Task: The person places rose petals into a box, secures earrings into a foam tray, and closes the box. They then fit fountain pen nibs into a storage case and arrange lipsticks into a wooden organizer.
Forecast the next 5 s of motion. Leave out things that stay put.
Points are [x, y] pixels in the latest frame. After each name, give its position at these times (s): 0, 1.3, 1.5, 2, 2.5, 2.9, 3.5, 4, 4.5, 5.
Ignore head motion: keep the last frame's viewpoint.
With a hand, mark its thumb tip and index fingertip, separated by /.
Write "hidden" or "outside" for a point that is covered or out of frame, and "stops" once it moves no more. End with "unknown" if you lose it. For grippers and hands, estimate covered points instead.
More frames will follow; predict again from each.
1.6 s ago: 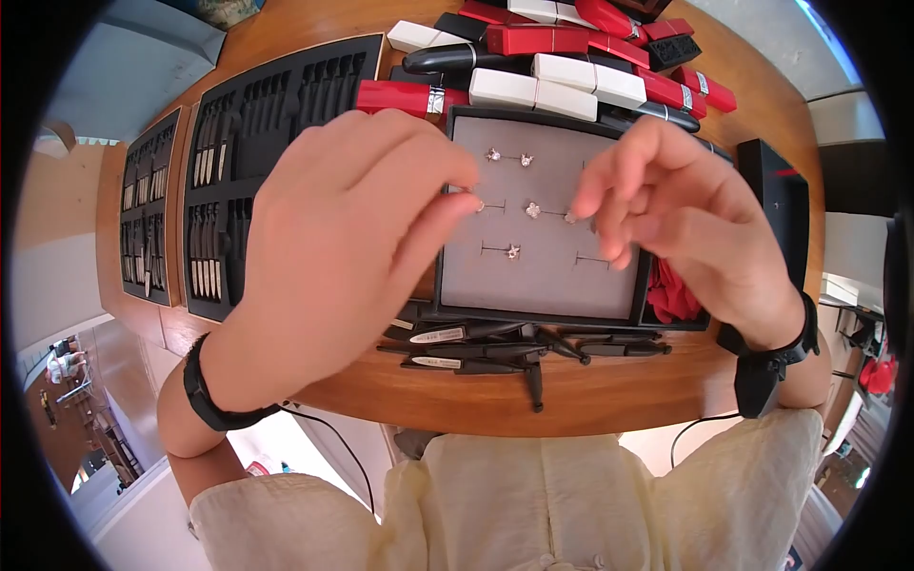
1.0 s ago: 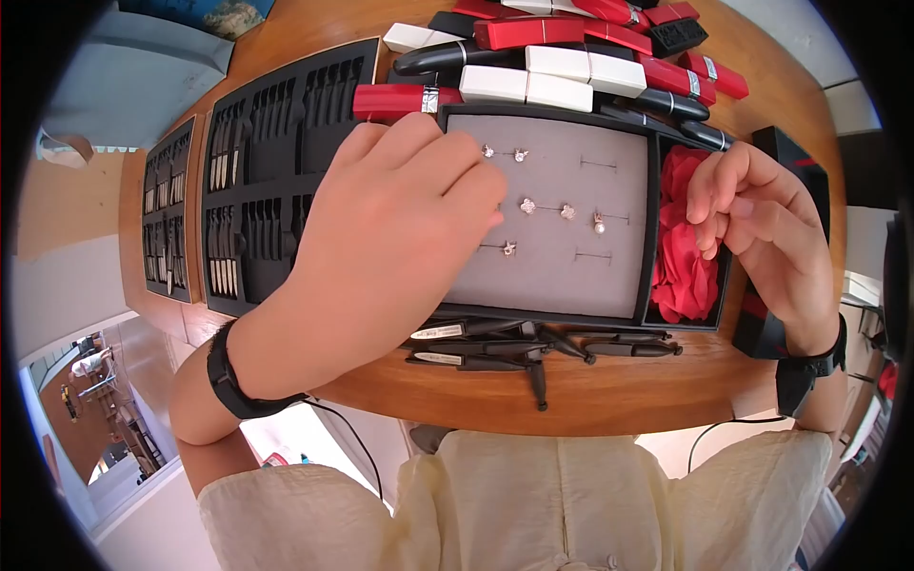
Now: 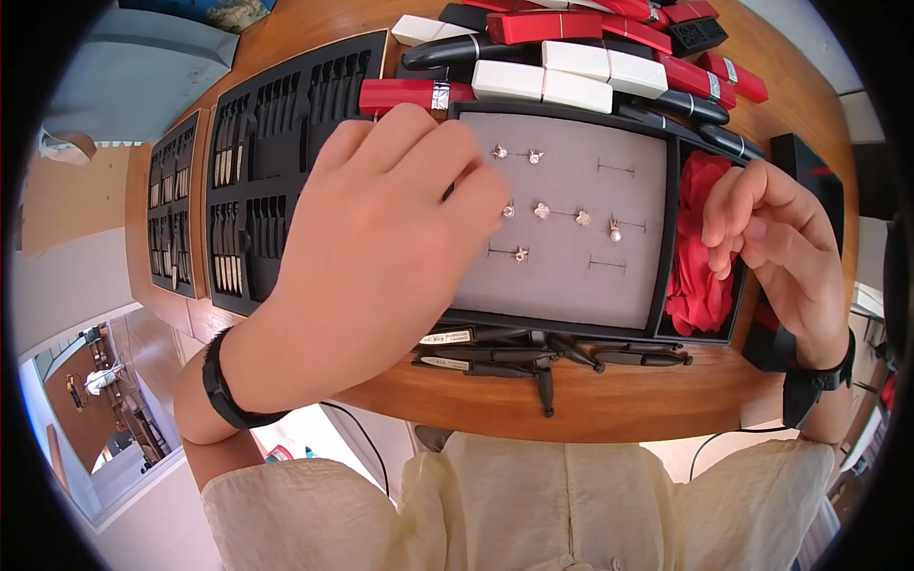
star-shaped stud earring: hidden hidden hidden hidden [834, 277] [689, 243] [426, 221] [488, 254] hidden hidden
left hand: [461, 219]/[475, 198] [499, 217]/[527, 170] [643, 256]/[671, 222] [723, 351]/[731, 340] [774, 280]/[805, 255] [644, 337]/[698, 329] [403, 233]/[407, 209] [456, 267]/[475, 241] [448, 271]/[463, 250] [446, 278]/[471, 246]
right hand: [749, 224]/[738, 227] [832, 189]/[815, 187] [810, 226]/[810, 213] [804, 222]/[806, 220] [840, 266]/[820, 265] [734, 340]/[695, 333] [712, 181]/[686, 201] [707, 181]/[689, 203] stops

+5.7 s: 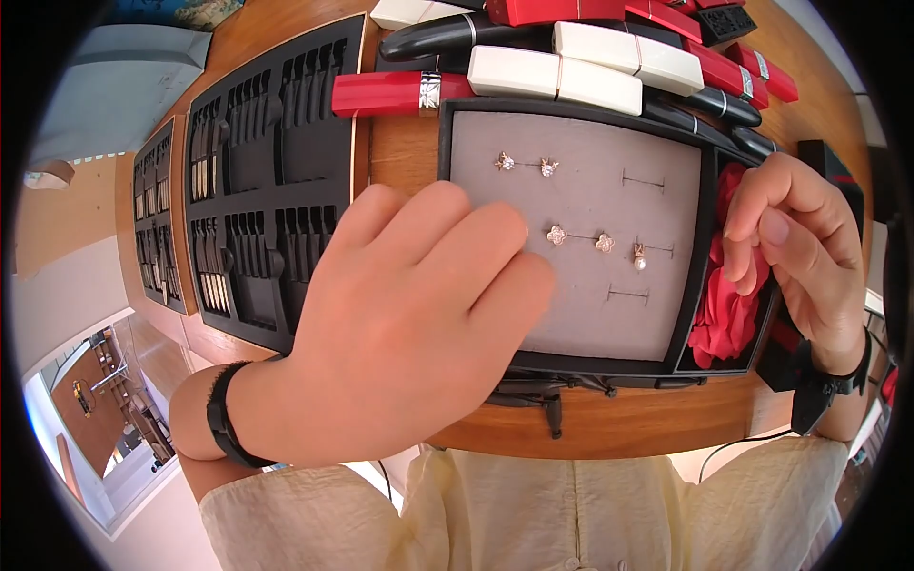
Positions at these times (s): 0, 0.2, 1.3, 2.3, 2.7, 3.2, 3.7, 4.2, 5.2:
round pearl halo earring: hidden hidden hidden [780, 383] hidden hidden hidden hidden [622, 182]
left hand: [495, 307]/[509, 280] [497, 307]/[510, 279] [803, 359]/[812, 352] [728, 384]/[789, 378] [581, 416]/[606, 420] [546, 211]/[580, 194] [584, 186]/[612, 167] [720, 260]/[763, 222] [771, 352]/[787, 341]

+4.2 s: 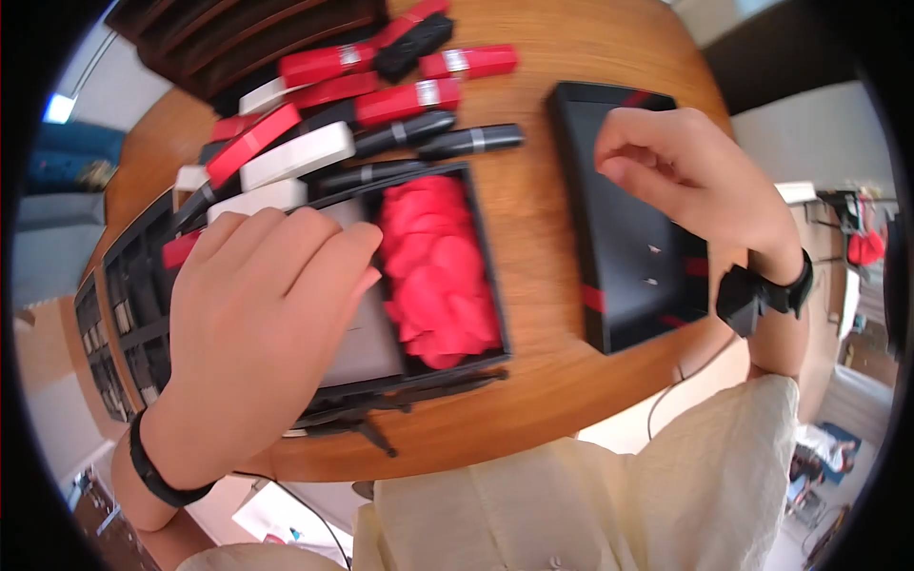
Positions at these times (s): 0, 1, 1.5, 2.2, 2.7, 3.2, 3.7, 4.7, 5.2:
fishtail stud earring: hidden hidden hidden hidden [426, 335] hidden hidden [295, 364] [318, 343]
left hand: [353, 284]/[362, 239] [549, 323]/[555, 307] [570, 346]/[574, 339] [542, 376]/[588, 331] [388, 364]/[363, 350] [282, 384]/[258, 389] [301, 411]/[268, 412] [293, 362]/[288, 361] [314, 349]/[313, 337]
right hand: [616, 172]/[621, 177] [696, 234]/[690, 228] [686, 222]/[678, 216] [614, 163]/[618, 156] [430, 324]/[452, 318] [258, 399]/[270, 375] [307, 421]/[301, 413] [418, 280]/[388, 266] [431, 273]/[397, 266]

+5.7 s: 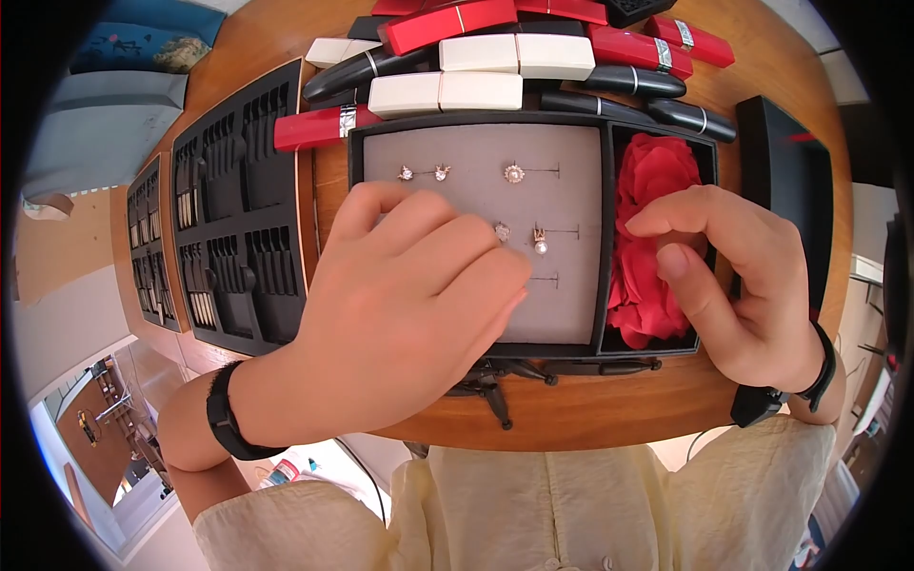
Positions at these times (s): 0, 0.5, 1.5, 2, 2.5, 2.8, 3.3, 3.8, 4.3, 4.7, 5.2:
fishtail stud earring: [788, 287] [788, 287] [788, 287] [788, 287] [788, 287] [788, 284] [789, 278] [765, 318] [546, 272] hidden hidden
left hand: [488, 290]/[507, 277] [502, 300]/[518, 273] [486, 306]/[504, 281] [569, 381]/[616, 349] [742, 366]/[750, 364] [751, 345]/[758, 341] [707, 322]/[737, 299] [676, 319]/[764, 294] [526, 277]/[550, 258] [530, 300]/[548, 298] [517, 305]/[539, 288]
right hand: [682, 252]/[649, 231] [678, 256]/[646, 239] [680, 252]/[650, 240] [807, 239]/[804, 236] [798, 287]/[801, 284] [791, 294]/[795, 289] [798, 282]/[801, 280] [803, 304]/[745, 331] [635, 211]/[592, 267] [739, 185]/[695, 205] [761, 245]/[724, 179]

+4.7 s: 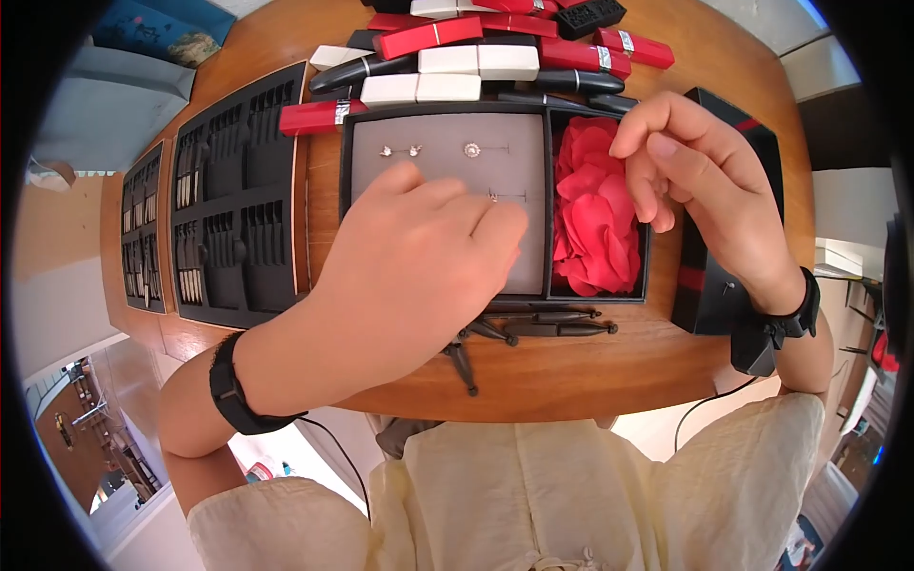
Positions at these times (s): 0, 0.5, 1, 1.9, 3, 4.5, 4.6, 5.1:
pearl earring with gold top: [730, 285] [730, 285] hidden hidden [727, 287] hidden hidden [473, 123]
left hand: [487, 250]/[500, 240] [477, 257]/[494, 237] [479, 249]/[497, 235] [434, 253]/[451, 231] [584, 314]/[616, 279] [351, 223]/[341, 175] [343, 208]/[343, 157] [420, 141]/[434, 97]
right hand: [649, 134]/[615, 156] [684, 187]/[643, 138] [673, 180]/[617, 137] [604, 285]/[572, 238] [748, 288]/[749, 280] [376, 201]/[378, 210] [384, 173]/[386, 194] [486, 68]/[445, 119]

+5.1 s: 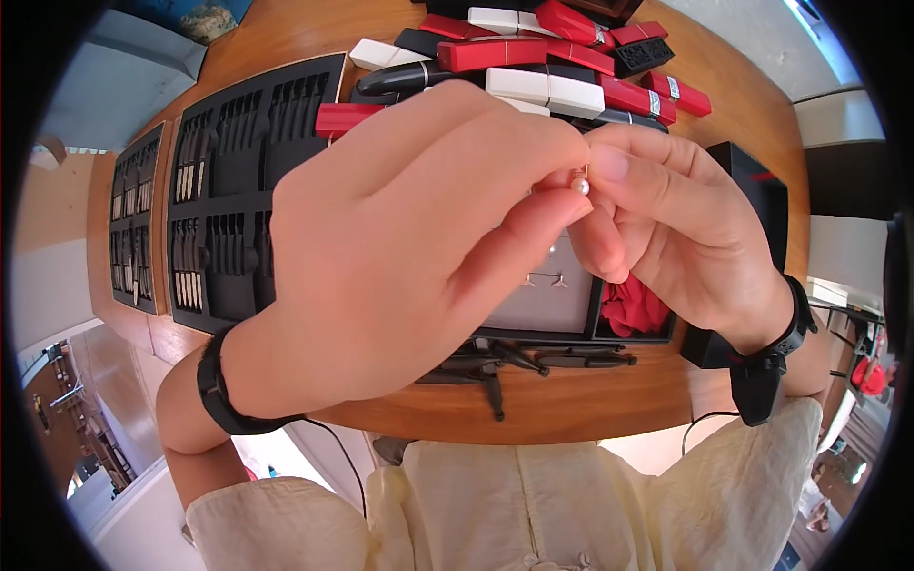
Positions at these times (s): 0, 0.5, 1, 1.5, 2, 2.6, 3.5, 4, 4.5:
pearl earring with gold top: [581, 184] [583, 245] stops
left hand: [525, 192]/[563, 157] [544, 252]/[573, 231] [541, 260]/[568, 236] [502, 239]/[534, 212] [398, 200]/[409, 177] [430, 184]/[428, 171] [431, 175]/[428, 163] [414, 192]/[427, 165] [425, 185]/[435, 164]
right hand: [611, 135]/[562, 178] [722, 152]/[666, 179] [717, 176]/[674, 199] [652, 310]/[639, 247] [631, 336]/[603, 267] [626, 326]/[617, 249] [624, 301]/[620, 234] [627, 301]/[625, 238] [629, 293]/[627, 236]

